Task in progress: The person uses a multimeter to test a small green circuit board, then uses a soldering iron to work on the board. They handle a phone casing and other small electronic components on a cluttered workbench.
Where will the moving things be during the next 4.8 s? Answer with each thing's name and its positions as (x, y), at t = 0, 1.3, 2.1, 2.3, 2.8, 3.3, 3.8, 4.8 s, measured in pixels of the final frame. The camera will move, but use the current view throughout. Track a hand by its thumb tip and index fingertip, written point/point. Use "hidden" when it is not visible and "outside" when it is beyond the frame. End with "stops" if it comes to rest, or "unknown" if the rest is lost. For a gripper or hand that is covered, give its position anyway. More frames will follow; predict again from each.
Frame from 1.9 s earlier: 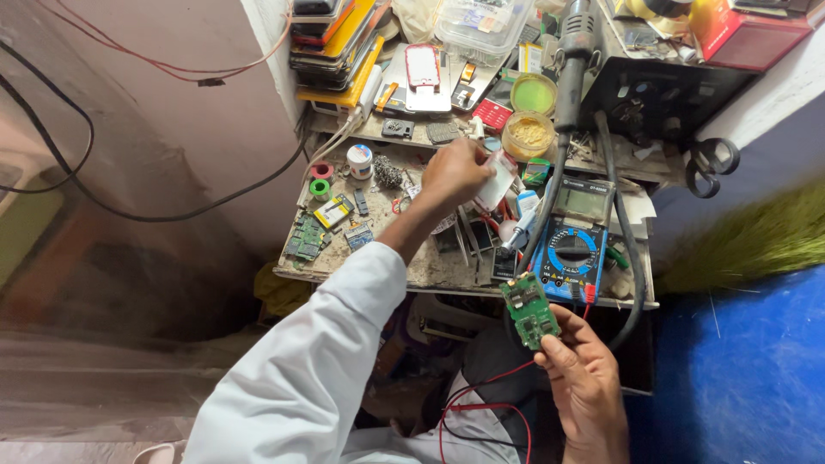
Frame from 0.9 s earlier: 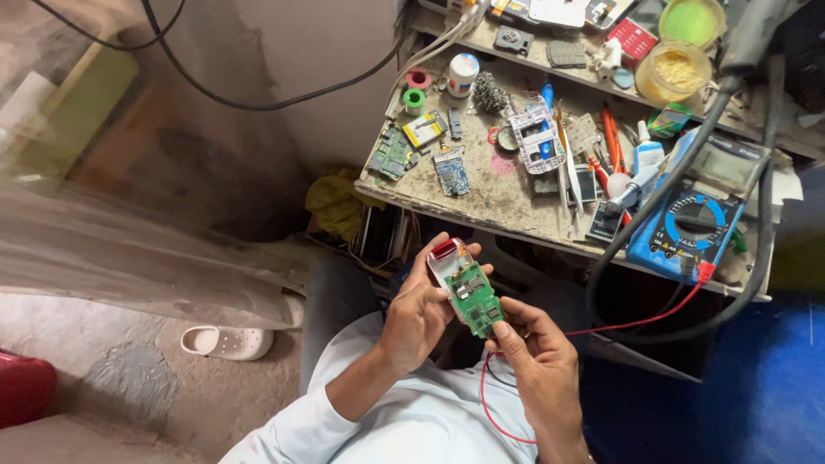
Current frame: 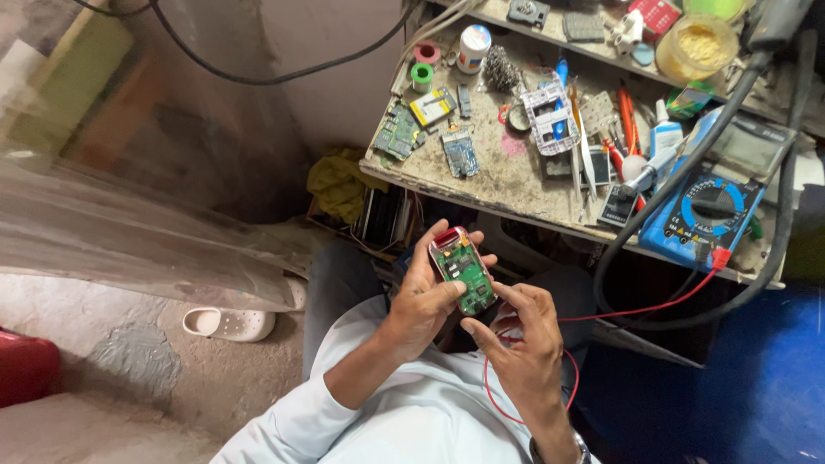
green phone circuit board: (465, 276) (471, 299) (470, 309) (470, 309) (468, 311) (474, 316) (478, 321) (463, 315)
red and white phone casing: (462, 271) (467, 300) (466, 308) (466, 308) (465, 310) (468, 311) (473, 315) (458, 315)
left hand: (462, 288)/(448, 222) (437, 279)/(464, 274) (446, 302)/(469, 284) (446, 301)/(469, 284) (443, 302)/(467, 287) (456, 316)/(476, 297) (458, 319)/(479, 297) (438, 298)/(460, 290)
right hand: (467, 322)/(492, 286) (502, 303)/(506, 287) (502, 307)/(508, 298) (503, 306)/(508, 298) (504, 304)/(504, 289) (508, 302)/(505, 293) (510, 303)/(500, 291) (505, 312)/(490, 297)

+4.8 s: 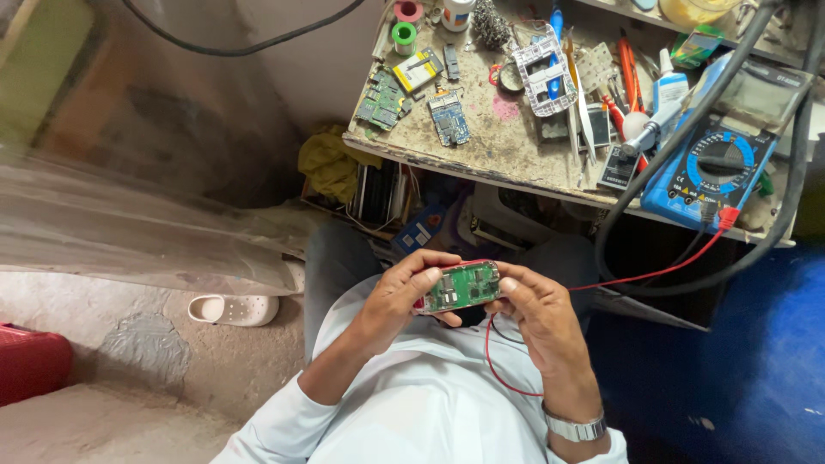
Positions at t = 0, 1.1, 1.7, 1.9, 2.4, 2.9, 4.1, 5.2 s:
green phone circuit board: (462, 287) (460, 290) (451, 286) (430, 282) (422, 281) (425, 283) (436, 291) (435, 295)
red and white phone casing: (456, 287) (454, 290) (449, 282) (428, 277) (421, 276) (425, 278) (435, 286) (436, 289)
metal tweezers: (584, 119) (584, 119) (584, 119) (584, 119) (584, 119) (624, 91) (508, 244) (507, 245)
left hand: (435, 271)/(457, 262) (452, 298)/(455, 260) (449, 277)/(447, 252) (431, 267)/(436, 254) (430, 272)/(435, 250) (424, 269)/(433, 250) (436, 280)/(441, 254) (433, 282)/(436, 252)
right hand: (505, 283)/(489, 267) (483, 292)/(479, 275) (463, 297)/(452, 294) (500, 260)/(503, 247) (588, 136)/(601, 118) (617, 125)/(638, 86) (488, 248)/(482, 243) (488, 254)/(481, 247)

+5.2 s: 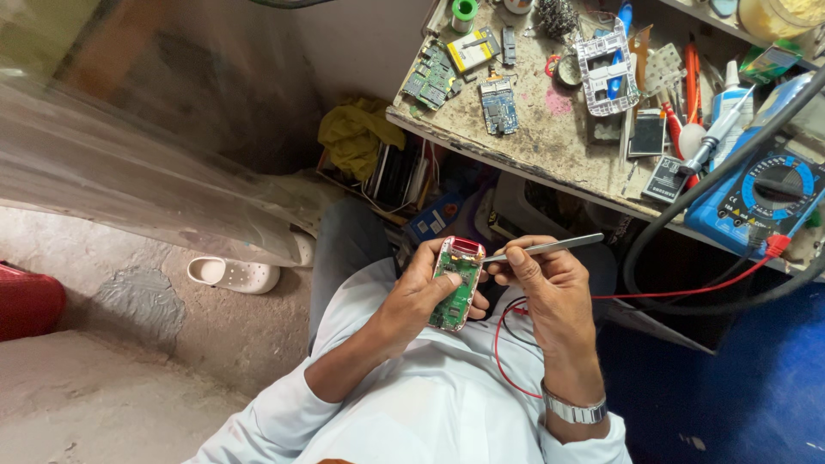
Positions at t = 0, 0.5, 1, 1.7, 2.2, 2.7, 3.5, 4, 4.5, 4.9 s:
left hand: (456, 276)/(460, 245) (457, 275)/(462, 246) (457, 276)/(461, 246) (465, 273)/(463, 250) (470, 274)/(466, 260) (469, 280)/(467, 257) (466, 276)/(464, 263) stops
right hand: (516, 254)/(508, 246) (516, 252)/(509, 246) (514, 254)/(508, 247) (507, 254)/(503, 248) (505, 258)/(500, 251) stops

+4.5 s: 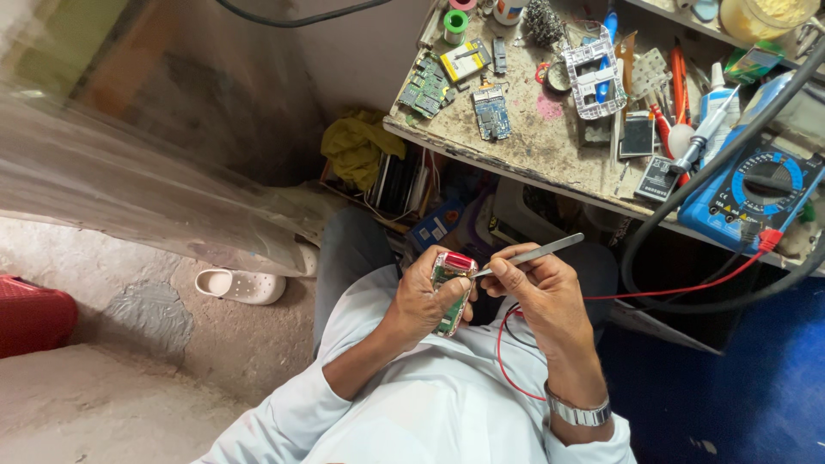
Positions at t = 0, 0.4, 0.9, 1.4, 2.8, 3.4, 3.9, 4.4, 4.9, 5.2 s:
green phone circuit board: (451, 298) (452, 296) (452, 298) (446, 298) (419, 269) (418, 269) (406, 266) (412, 252) (520, 147) (531, 147)
red and white phone casing: (451, 294) (452, 292) (452, 294) (447, 295) (418, 264) (418, 264) (406, 261) (414, 247) (520, 143) (532, 143)
metal tweezers: (527, 256) (528, 255) (529, 258) (576, 266) (551, 131) stops
white plastic phone inner frame: (594, 76) (594, 76) (594, 76) (594, 76) (594, 76) (594, 76) (594, 76) (594, 76) (594, 76) (629, 63)
left hand: (466, 278)/(463, 271) (468, 279)/(466, 267) (469, 280)/(465, 270) (461, 281)/(460, 272) (416, 243)/(428, 231) (382, 231)/(425, 218) (382, 234)/(407, 206) (432, 238)/(416, 193) (524, 150)/(505, 72) (535, 154)/(517, 89)
right hand: (500, 264)/(495, 259) (502, 263)/(496, 258) (502, 265)/(496, 260) (551, 267)/(547, 258) (502, 215)/(509, 207) (479, 265)/(482, 258) (492, 249)/(496, 243) (564, 155)/(587, 147) (584, 112)/(624, 115) (625, 101)/(643, 107)

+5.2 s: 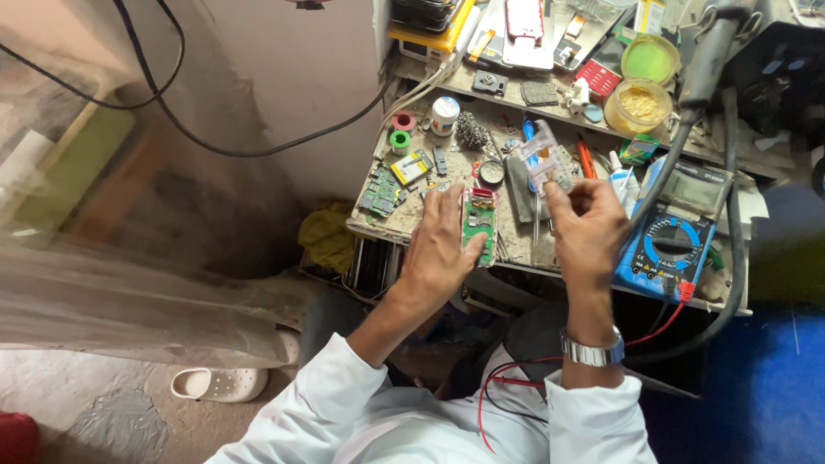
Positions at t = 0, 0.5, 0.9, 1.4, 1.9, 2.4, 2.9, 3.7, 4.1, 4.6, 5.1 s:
white plastic phone inner frame: (543, 159) (450, 233) (412, 253) (405, 263) (404, 283) (408, 299) (409, 302) hidden hidden hidden (260, 349)
left hand: (483, 235)/(459, 185) (436, 252)/(423, 223) (418, 265)/(426, 241) (429, 280)/(416, 249) (432, 299)/(413, 276) (430, 327)/(419, 285) (431, 327)/(421, 282) unknown
right hand: (549, 185)/(566, 188) (475, 267)/(477, 251) (443, 296)/(452, 270) (449, 303)/(452, 278) (440, 311)/(437, 308) (446, 329)/(441, 314) (456, 330)/(464, 308) unknown

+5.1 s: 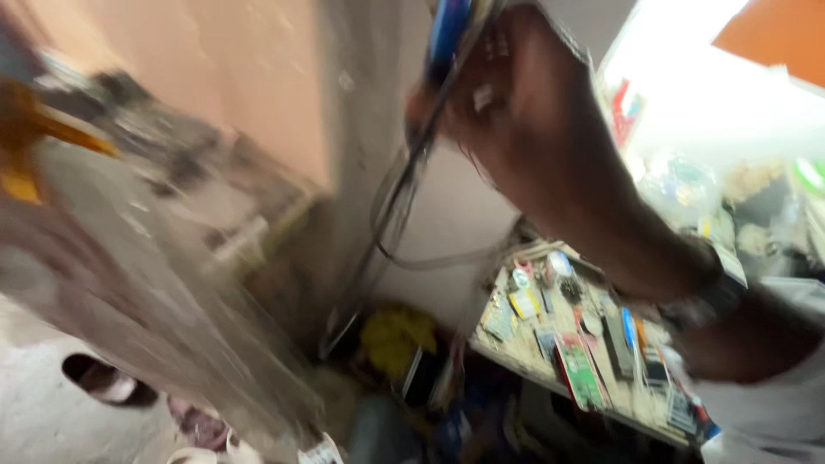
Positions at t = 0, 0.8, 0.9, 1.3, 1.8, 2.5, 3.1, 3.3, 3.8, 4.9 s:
white plastic phone inner frame: (320, 454) (404, 354) (431, 355) (499, 380) (510, 386) (531, 391) (531, 389) (533, 391) stops
blue soldering iron: (432, 84) outside outside outside outside outside stops
left hand: (311, 451)/(302, 438) (431, 374)/(427, 352) (458, 378)/(457, 354) (527, 398)/(523, 378) (536, 403)/(530, 380) (552, 401)/(550, 383) stops
right hand: (445, 113)/(472, 82) outside outside outside outside/(625, 449) outside/(635, 457) (623, 463)/(629, 452) stops

